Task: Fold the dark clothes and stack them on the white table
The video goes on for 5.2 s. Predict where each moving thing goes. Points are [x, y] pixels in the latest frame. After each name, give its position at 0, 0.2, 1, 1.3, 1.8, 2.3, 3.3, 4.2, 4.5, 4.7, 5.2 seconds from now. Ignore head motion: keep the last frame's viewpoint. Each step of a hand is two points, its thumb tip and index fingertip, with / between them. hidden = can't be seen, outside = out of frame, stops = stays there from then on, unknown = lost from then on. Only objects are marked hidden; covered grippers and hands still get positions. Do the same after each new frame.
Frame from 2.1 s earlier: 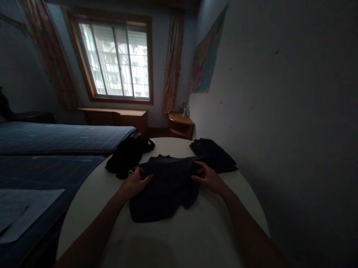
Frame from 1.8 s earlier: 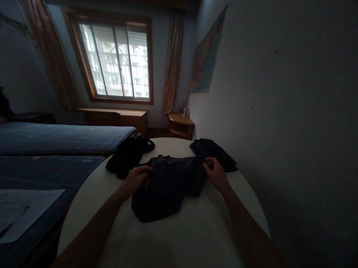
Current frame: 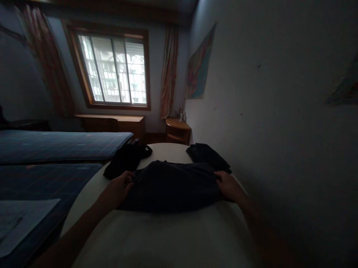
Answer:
navy polo shirt with white trim: [175, 188] [178, 208] [175, 212] [170, 219] [168, 212] [168, 210] [164, 206] [165, 206] [168, 200] [173, 191] [175, 193]
left hand: [133, 182]/[135, 178] [121, 221]/[126, 210] [147, 244]/[145, 245] [149, 193]/[149, 196] [156, 169]/[155, 168] [164, 177]/[165, 179] [157, 176]/[158, 178] [144, 167]/[146, 166] [147, 162]/[150, 162] [152, 153]/[157, 154] [156, 165]/[157, 158]
right hand: [217, 179]/[211, 174] [230, 206]/[230, 204] outside/[204, 251] [200, 234]/[199, 234] [188, 174]/[186, 171] [181, 169]/[179, 168] [176, 174]/[174, 171] [192, 175]/[195, 174] [198, 166]/[199, 166] [201, 152]/[203, 151] [203, 158]/[203, 152]

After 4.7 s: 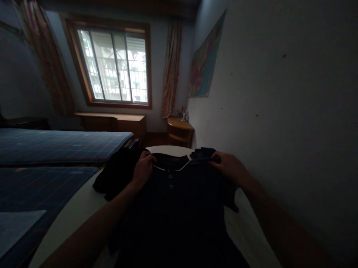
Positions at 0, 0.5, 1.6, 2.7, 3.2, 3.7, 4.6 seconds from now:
navy polo shirt with white trim: [175, 212] [177, 210] [173, 215] [172, 227] [174, 231] [171, 245] [172, 240]
left hand: [151, 161]/[156, 162] [156, 174]/[156, 165] [123, 178]/[120, 173] [157, 203]/[157, 187] [165, 216]/[167, 196] [160, 263]/[162, 226] [164, 234]/[165, 211]
right hand: [209, 162]/[211, 160] [211, 167]/[210, 160] [165, 236]/[164, 208] [180, 217]/[176, 213] [185, 231]/[180, 212] outside/[175, 239] outside/[173, 227]

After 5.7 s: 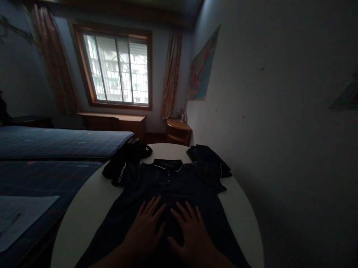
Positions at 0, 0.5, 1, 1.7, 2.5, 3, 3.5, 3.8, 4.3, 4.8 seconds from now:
navy polo shirt with white trim: [168, 211] [168, 206] [168, 203] [167, 200] [168, 202] [168, 198] [167, 198] [166, 199] [167, 197] [167, 196]
left hand: [162, 223]/[168, 206] [173, 192]/[174, 183] [168, 173]/[166, 166] [174, 180]/[177, 174] [181, 165]/[179, 160] [175, 158]/[175, 155] [176, 159]/[179, 155] [179, 164]/[180, 157] [191, 173]/[196, 170] [188, 165]/[190, 162]
right hand: [167, 239]/[170, 208] [167, 246]/[170, 211] [194, 175]/[193, 171] [213, 165]/[215, 166] [204, 173]/[203, 172] [214, 168]/[213, 170] [216, 165]/[215, 169] [212, 176]/[217, 172] [216, 165]/[221, 159] [189, 183]/[184, 172]

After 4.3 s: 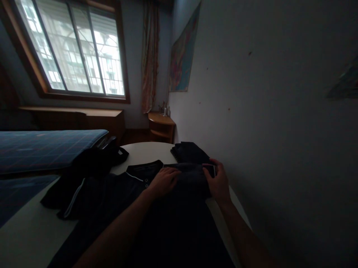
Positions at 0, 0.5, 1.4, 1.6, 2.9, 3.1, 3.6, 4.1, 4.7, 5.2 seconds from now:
navy polo shirt with white trim: [147, 217] [145, 218] [145, 217] [146, 217] [145, 224] [144, 227] [139, 233] [135, 232] [133, 233] [133, 225]
left hand: [176, 179]/[181, 174] [172, 170]/[174, 164] [175, 178]/[176, 167] [176, 179]/[177, 166] [185, 199]/[185, 186] [181, 199]/[184, 186] [171, 180]/[172, 172] [164, 186]/[166, 175] [161, 185]/[162, 176] [160, 185]/[160, 177]
right hand: [204, 167]/[209, 159] [173, 195]/[167, 183] [194, 195]/[197, 196] [195, 193]/[199, 198] [193, 193]/[194, 189] [193, 197]/[194, 192] [176, 206]/[173, 197] [176, 235]/[174, 219] [161, 252]/[156, 238] [175, 168]/[169, 165]

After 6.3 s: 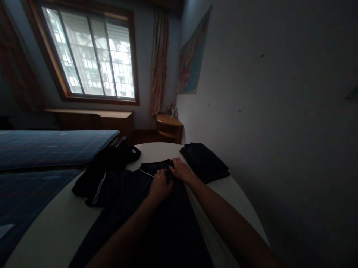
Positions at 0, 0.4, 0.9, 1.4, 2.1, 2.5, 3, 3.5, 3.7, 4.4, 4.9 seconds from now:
navy polo shirt with white trim: [148, 216] [148, 221] [147, 232] [146, 236] [146, 228] [154, 218] [155, 199] [154, 199] [155, 202] [149, 222] [148, 223]
left hand: [170, 180]/[168, 172] [171, 211]/[167, 198] [168, 207]/[172, 203] [163, 204]/[166, 201] [161, 209]/[159, 193] [166, 195]/[163, 182] [167, 175]/[164, 166] [166, 169]/[164, 162] [165, 171]/[168, 168] [182, 250]/[182, 212] [169, 222]/[172, 213]
right hand: [170, 167]/[171, 162] [175, 178]/[170, 176] outside/[204, 267] outside [162, 192]/[163, 180] [163, 181]/[164, 173] [163, 165]/[165, 160] [165, 164]/[166, 158] [171, 177]/[171, 170] [202, 244]/[197, 225] outside/[164, 267]

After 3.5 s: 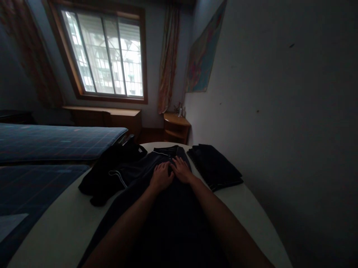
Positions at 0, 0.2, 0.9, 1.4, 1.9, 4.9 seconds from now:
navy polo shirt with white trim: [159, 203] [160, 206] [153, 230] [151, 232] [153, 226] [164, 218]
left hand: [172, 171]/[171, 163] [172, 174]/[174, 170] [188, 267]/[189, 222] [175, 233]/[178, 221] [177, 244]/[180, 233] unknown
right hand: [171, 165]/[173, 160] [177, 181]/[178, 173] [213, 266]/[206, 241] outside [185, 204]/[181, 203] [174, 179]/[179, 179]

